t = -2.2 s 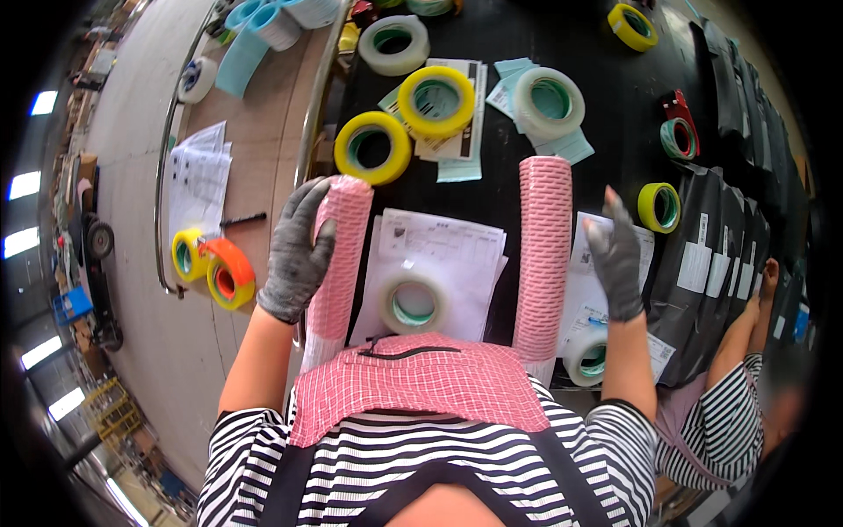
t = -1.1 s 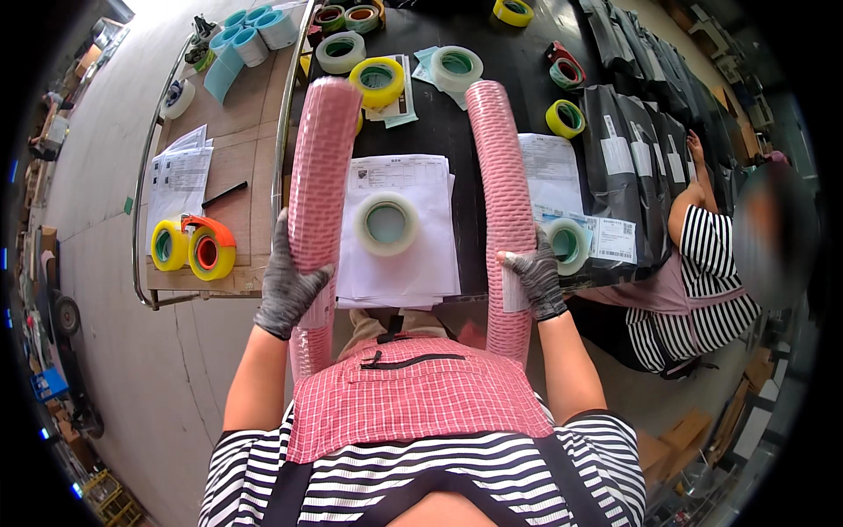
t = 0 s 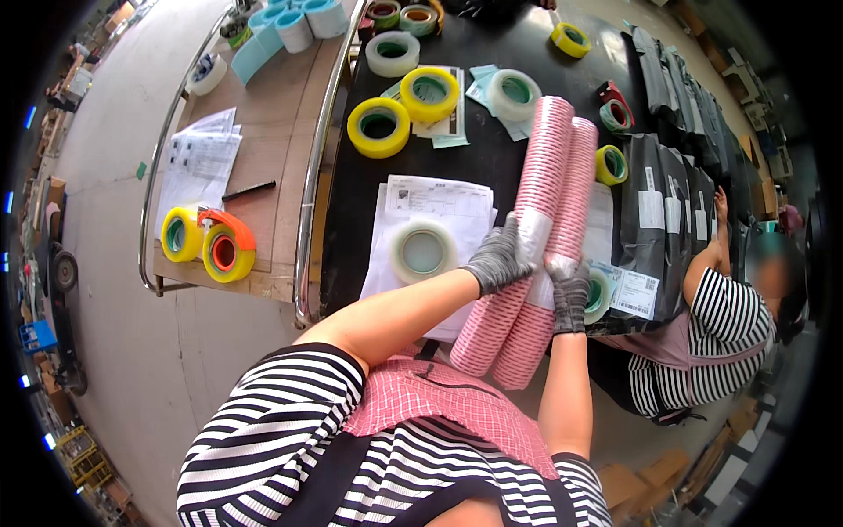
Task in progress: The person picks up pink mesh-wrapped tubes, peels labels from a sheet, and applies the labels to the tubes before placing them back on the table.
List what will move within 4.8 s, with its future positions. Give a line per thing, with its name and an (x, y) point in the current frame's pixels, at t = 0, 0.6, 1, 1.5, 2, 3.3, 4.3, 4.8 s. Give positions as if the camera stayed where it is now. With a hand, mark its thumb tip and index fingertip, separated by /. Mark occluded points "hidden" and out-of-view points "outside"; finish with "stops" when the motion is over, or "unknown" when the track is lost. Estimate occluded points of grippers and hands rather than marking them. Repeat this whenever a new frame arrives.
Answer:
pink mesh-wrapped tube: (562, 257) (555, 257) (557, 260) (560, 264) (564, 255) (554, 179) stops
left hand: (529, 267)/(505, 211) (374, 232)/(381, 206) (390, 262)/(395, 234) (511, 305)/(498, 272) (410, 182)/(414, 152) (407, 120)/(427, 97) (408, 114)/(422, 97) (406, 110)/(414, 91)
right hand: (541, 258)/(574, 247) (499, 290)/(539, 264) (520, 296)/(563, 275) (526, 317)/(569, 295) (515, 308)/(539, 282) (464, 131)/(461, 118) (439, 123)/(452, 121) (444, 115)/(453, 118)

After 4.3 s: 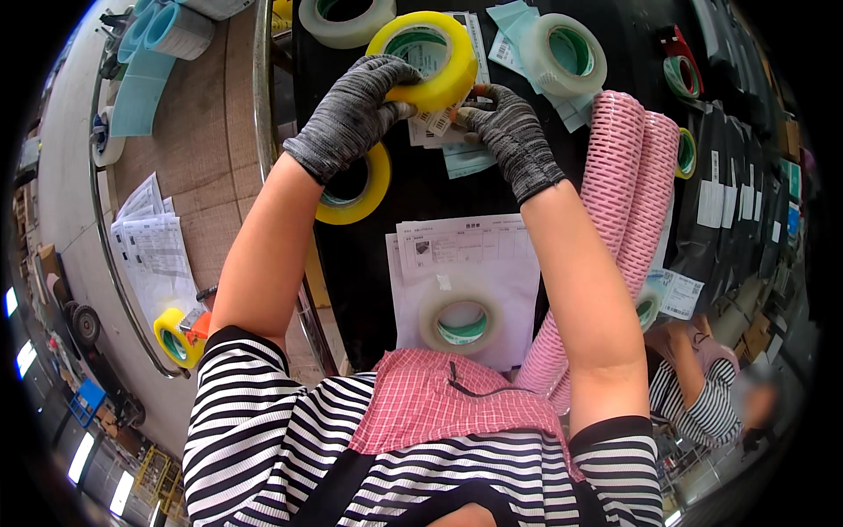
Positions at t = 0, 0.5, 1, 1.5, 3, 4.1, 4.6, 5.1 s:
barcode label strip: (468, 159) (468, 159) (468, 159) (468, 159) (468, 156) (531, 209) (506, 247) (503, 262)
left hand: (401, 108)/(419, 77) (397, 106)/(405, 70) (397, 102)/(401, 66) (398, 101)/(400, 65) (392, 103)/(399, 67) (474, 174)/(498, 123) (469, 269)/(480, 239) (462, 283)/(476, 257)
right hand: (453, 111)/(470, 94) (460, 94)/(470, 87) (457, 86)/(465, 87) (459, 80)/(464, 88) (478, 150)/(496, 114) (566, 208)/(554, 200) (573, 200)/(563, 185) (571, 226)/(570, 191)

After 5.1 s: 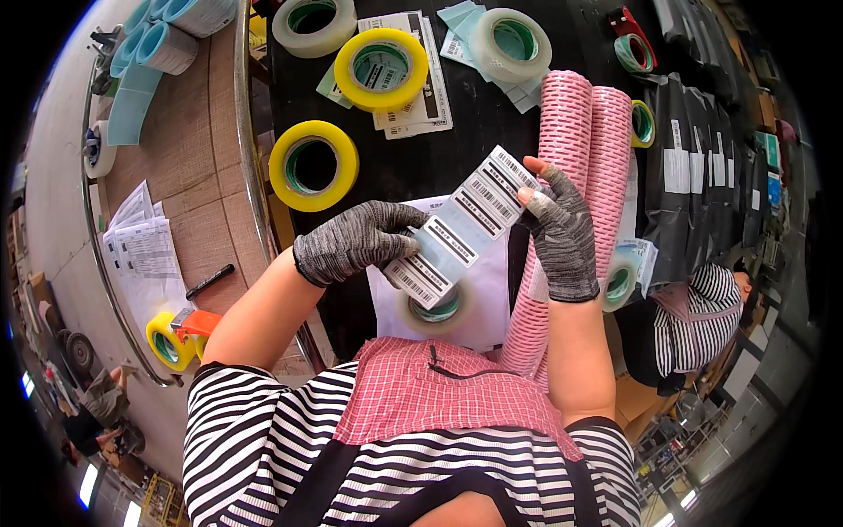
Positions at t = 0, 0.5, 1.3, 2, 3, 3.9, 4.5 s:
barcode label strip: (461, 227) (457, 227) (458, 227) (456, 227) (438, 215) (417, 218) (419, 217)
left hand: (425, 249)/(439, 229) (416, 248)/(429, 229) (416, 241)/(428, 225) (410, 217)/(427, 222) (383, 206)/(387, 201) (374, 198)/(372, 193) (374, 198)/(374, 190)
right hand: (525, 192)/(524, 164) (526, 197)/(525, 172) (526, 195)/(526, 170) (525, 195)/(524, 172) (511, 263)/(511, 253) (457, 309)/(456, 302) (459, 306)/(457, 299)

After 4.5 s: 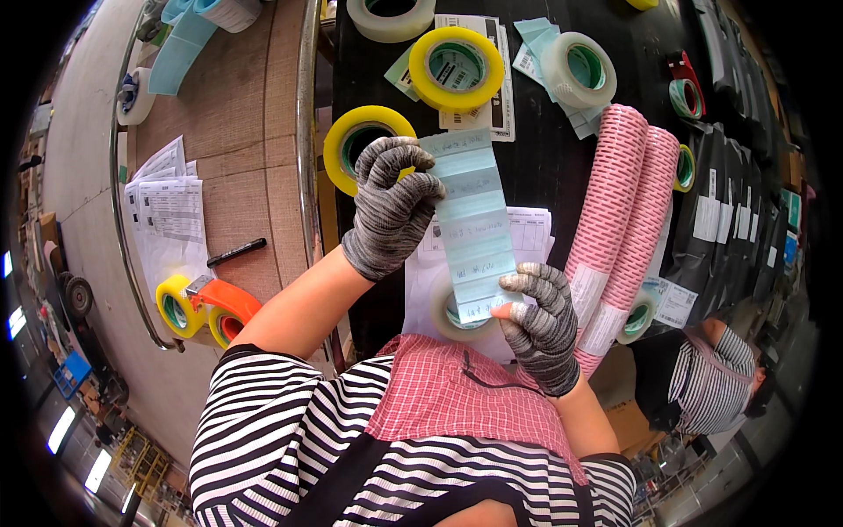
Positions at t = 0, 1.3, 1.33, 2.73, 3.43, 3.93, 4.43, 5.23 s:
barcode label strip: (473, 224) (473, 224) (473, 224) (496, 250) (481, 271) (524, 233) (521, 249) (496, 172)
short barcode label piece: hidden hidden hidden hidden hidden (466, 217) (485, 198) (461, 125)
left hand: (432, 197)/(437, 189) (431, 197)/(436, 189) (431, 197)/(436, 189) (460, 245)/(466, 234) (478, 253)/(478, 248) (467, 188)/(470, 189) (459, 202)/(457, 182) (423, 99)/(431, 70)
right hand: (499, 318)/(500, 311) (497, 318)/(499, 311) (498, 318)/(500, 311) (545, 257)/(550, 244) (496, 240)/(487, 247) (532, 194)/(528, 199) (509, 200)/(510, 201) (489, 123)/(493, 130)

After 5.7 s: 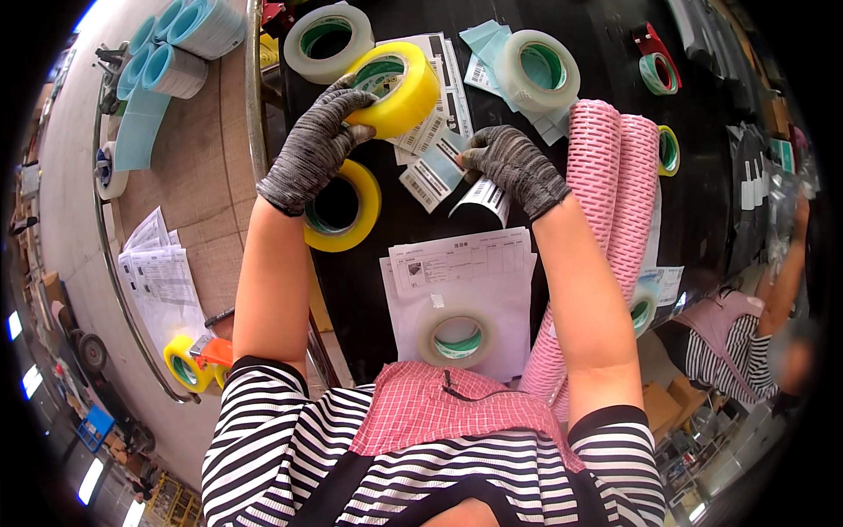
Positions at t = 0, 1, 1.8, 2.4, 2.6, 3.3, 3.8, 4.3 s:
yellow tape roll: (390, 88) (395, 107) stops
barcode label strip: (483, 199) (483, 194) (482, 193) (509, 197) (508, 199) (497, 207) (504, 208) (504, 204)
white shipping label with QR codes: hidden (452, 112) (450, 112) (474, 118) (471, 118) (469, 117) (478, 119) (479, 117)
left hand: (369, 132)/(371, 99) (373, 155)/(386, 132) (369, 156)/(388, 128) (366, 157)/(385, 129) (365, 157)/(384, 128) (365, 157)/(386, 128) (369, 154)/(385, 126) (373, 150)/(384, 124)
right hand: (460, 162)/(467, 167) (487, 143)/(493, 137) (474, 144)/(479, 149) (502, 147)/(509, 153) (500, 151)/(506, 157) (494, 156)/(499, 158) (506, 153)/(513, 147) (503, 152)/(513, 150)

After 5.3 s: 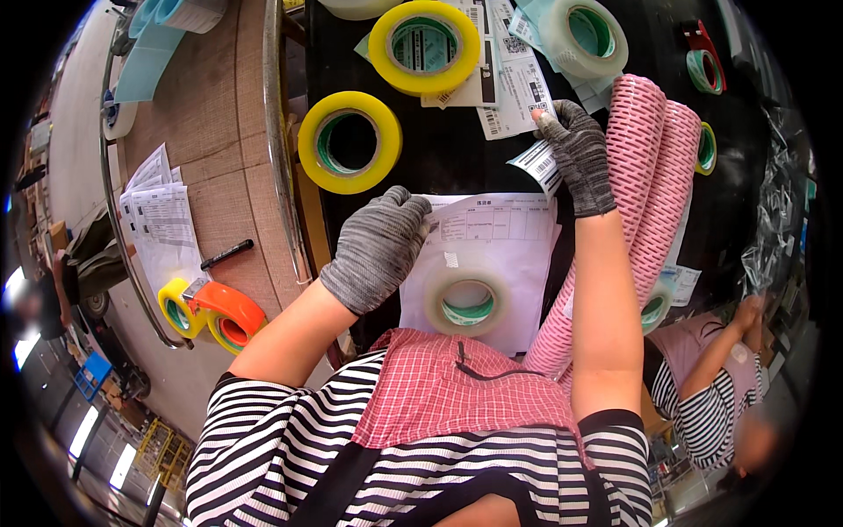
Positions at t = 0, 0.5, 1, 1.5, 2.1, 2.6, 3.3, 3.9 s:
barcode label strip: (536, 166) (538, 168) (537, 167) (537, 166) (559, 186) (619, 257) (588, 289) (508, 159)
white shipping label with QR codes: (514, 72) (512, 75) (510, 74) (513, 74) (524, 82) (571, 134) (493, 243) (488, 265)
left hand: (422, 229)/(422, 212) (440, 292)/(446, 278) (439, 301)/(445, 289) (438, 304)/(443, 293) (438, 304)/(442, 294) (435, 299)/(440, 287) (453, 308)/(453, 267) (434, 109)/(431, 68)
right hand: (535, 113)/(539, 117) (536, 112)/(541, 116) (535, 112)/(541, 117) (538, 112)/(543, 119) (565, 126)/(564, 134) (633, 196)/(629, 198) (566, 247)/(566, 234) (500, 110)/(516, 100)

